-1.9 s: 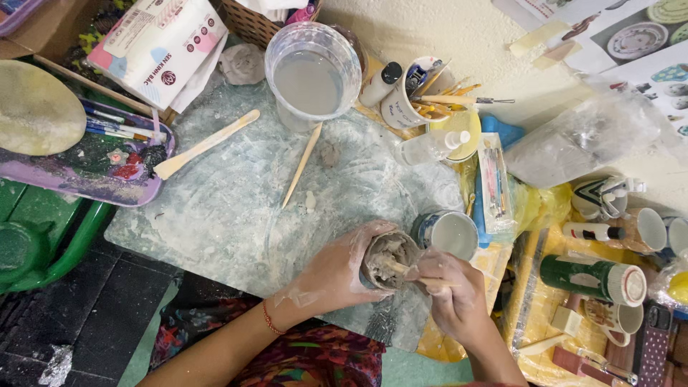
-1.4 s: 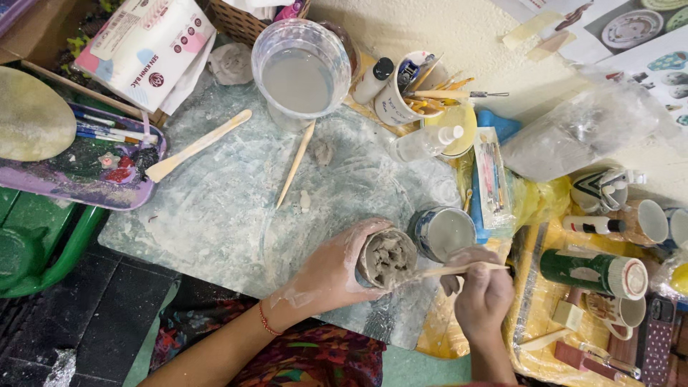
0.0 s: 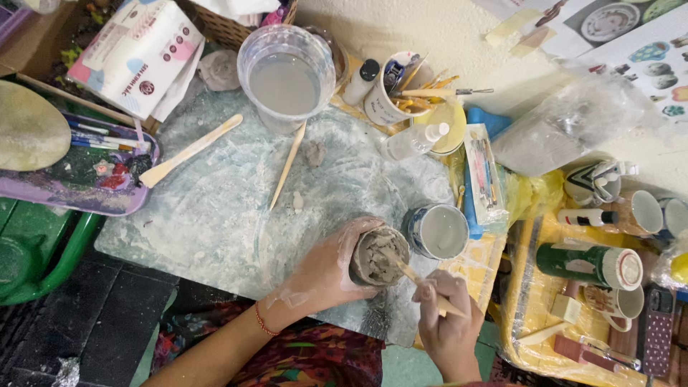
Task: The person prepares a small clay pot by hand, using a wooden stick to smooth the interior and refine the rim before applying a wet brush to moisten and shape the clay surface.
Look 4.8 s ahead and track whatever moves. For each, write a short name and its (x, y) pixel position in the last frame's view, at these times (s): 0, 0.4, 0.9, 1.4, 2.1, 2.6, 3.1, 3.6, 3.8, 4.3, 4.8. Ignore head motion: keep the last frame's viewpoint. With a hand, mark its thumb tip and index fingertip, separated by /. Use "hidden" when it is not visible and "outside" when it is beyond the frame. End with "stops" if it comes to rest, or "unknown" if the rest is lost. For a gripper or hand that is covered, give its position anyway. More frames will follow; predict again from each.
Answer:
clay-smeared wooden stick: (424, 285) (423, 274) (420, 279) (414, 275) (417, 276) (413, 279) (419, 287) (426, 297) (427, 301) (453, 314) (414, 281)
right hand: (425, 279)/(427, 286) (419, 266)/(422, 269) (418, 277)/(426, 279) (416, 284)/(427, 281) (425, 291)/(426, 284) (436, 312)/(422, 283) (449, 323)/(433, 298) (468, 340)/(447, 308) (474, 349)/(451, 310) (470, 351)/(486, 330) (427, 301)/(425, 294)

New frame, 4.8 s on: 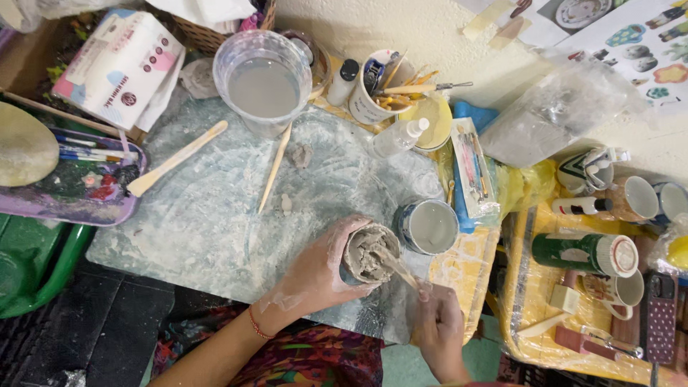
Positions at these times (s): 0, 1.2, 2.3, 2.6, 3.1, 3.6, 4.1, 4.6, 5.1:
clay-smeared wooden stick: (409, 277) (404, 275) (402, 272) (405, 273) (401, 270) (409, 280) (420, 292) (404, 285) (397, 281)
right hand: (423, 296)/(420, 290) (416, 302)/(417, 286) (417, 298)/(418, 275) (414, 292)/(422, 272) (410, 288)/(413, 276) (418, 300)/(419, 285) (432, 312)/(434, 301) (418, 298)/(411, 293) (415, 290)/(406, 307)

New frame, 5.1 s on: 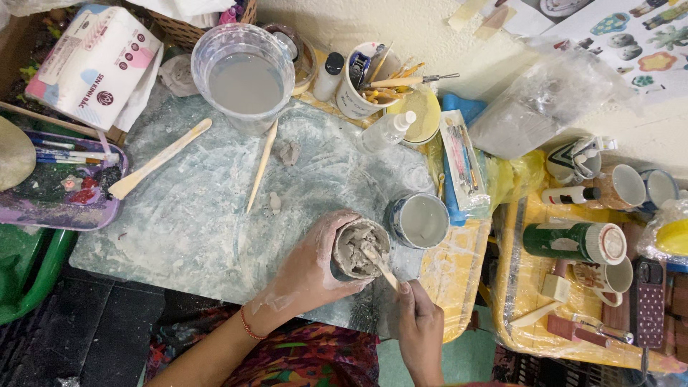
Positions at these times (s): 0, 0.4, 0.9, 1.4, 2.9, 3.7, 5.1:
clay-smeared wooden stick: (389, 276) (404, 292) (443, 290) (416, 299) (426, 294) (417, 305) (426, 323)
left hand: (368, 280)/(356, 217) (369, 280)/(355, 217) (368, 285)/(356, 220) (371, 287)/(358, 222) (373, 288)/(365, 227) (364, 282)/(355, 215) (363, 293)/(366, 221)
right hand: (407, 285)/(398, 303) (421, 301)/(414, 314) (462, 311)/(464, 300) (433, 319)/(437, 311) (446, 320)/(450, 307) (438, 324)/(440, 315) (458, 320)/(443, 322)

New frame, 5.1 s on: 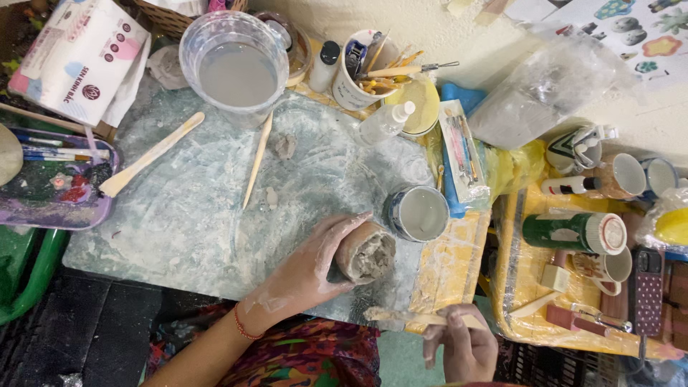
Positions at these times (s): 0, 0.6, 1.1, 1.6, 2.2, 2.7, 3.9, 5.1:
clay-smeared wooden stick: (425, 318) (410, 292) (413, 279) (421, 296) (401, 325) (396, 326) (412, 302) (428, 276)
right hand: (457, 314)/(442, 317) (436, 281)/(428, 290) (443, 280)/(428, 281) (451, 288)/(441, 288) (425, 330)/(405, 336) (405, 343)/(417, 328) (436, 306)/(432, 302) (465, 279)/(453, 279)

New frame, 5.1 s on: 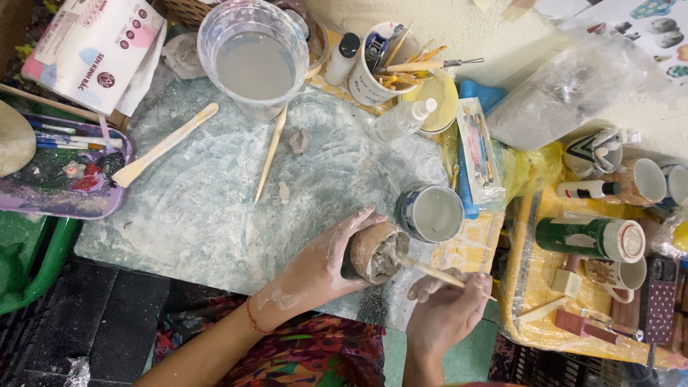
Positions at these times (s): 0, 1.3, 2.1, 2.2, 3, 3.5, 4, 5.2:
clay-smeared wooden stick: (439, 275) (449, 258) (457, 269) (453, 268) (414, 284) (430, 285) (435, 258) (425, 263)
left hand: (379, 285)/(366, 209) (379, 285)/(370, 211) (371, 291)/(376, 224) (369, 291)/(375, 224) (375, 287)/(374, 220) (376, 284)/(369, 215) (372, 285)/(379, 215) (374, 283)/(378, 210)
right hand: (477, 280)/(465, 279) (490, 254)/(467, 258) (489, 269)/(475, 270) (482, 268)/(469, 272) (410, 297)/(425, 293) (438, 302)/(447, 297) (462, 259)/(440, 260) (447, 261)/(432, 260)

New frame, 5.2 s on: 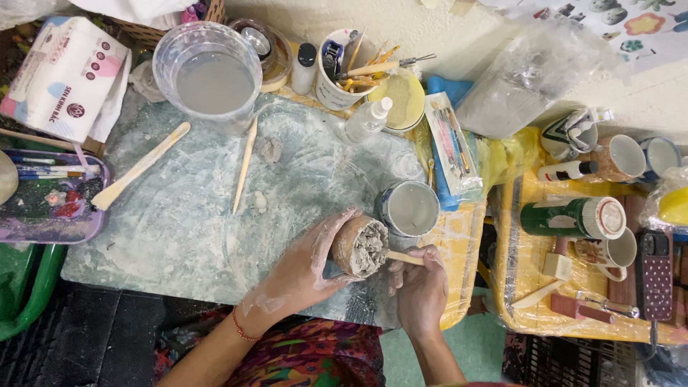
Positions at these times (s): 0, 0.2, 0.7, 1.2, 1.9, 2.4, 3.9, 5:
clay-smeared wooden stick: (409, 259) (408, 261) (410, 267) (411, 272) (419, 293) (419, 293) (390, 283) (392, 291)
left hand: (356, 281)/(351, 210) (354, 281)/(348, 209) (352, 280)/(346, 208) (352, 278)/(346, 207) (351, 286)/(354, 215) (355, 285)/(358, 218) (354, 275)/(337, 210) (350, 276)/(332, 209)
right hand: (430, 255)/(415, 255) (431, 258)/(415, 258) (435, 264)/(420, 265) (437, 275)/(423, 271) (440, 340)/(424, 303) (448, 300)/(433, 294) (411, 287)/(396, 279) (413, 300)/(400, 295)

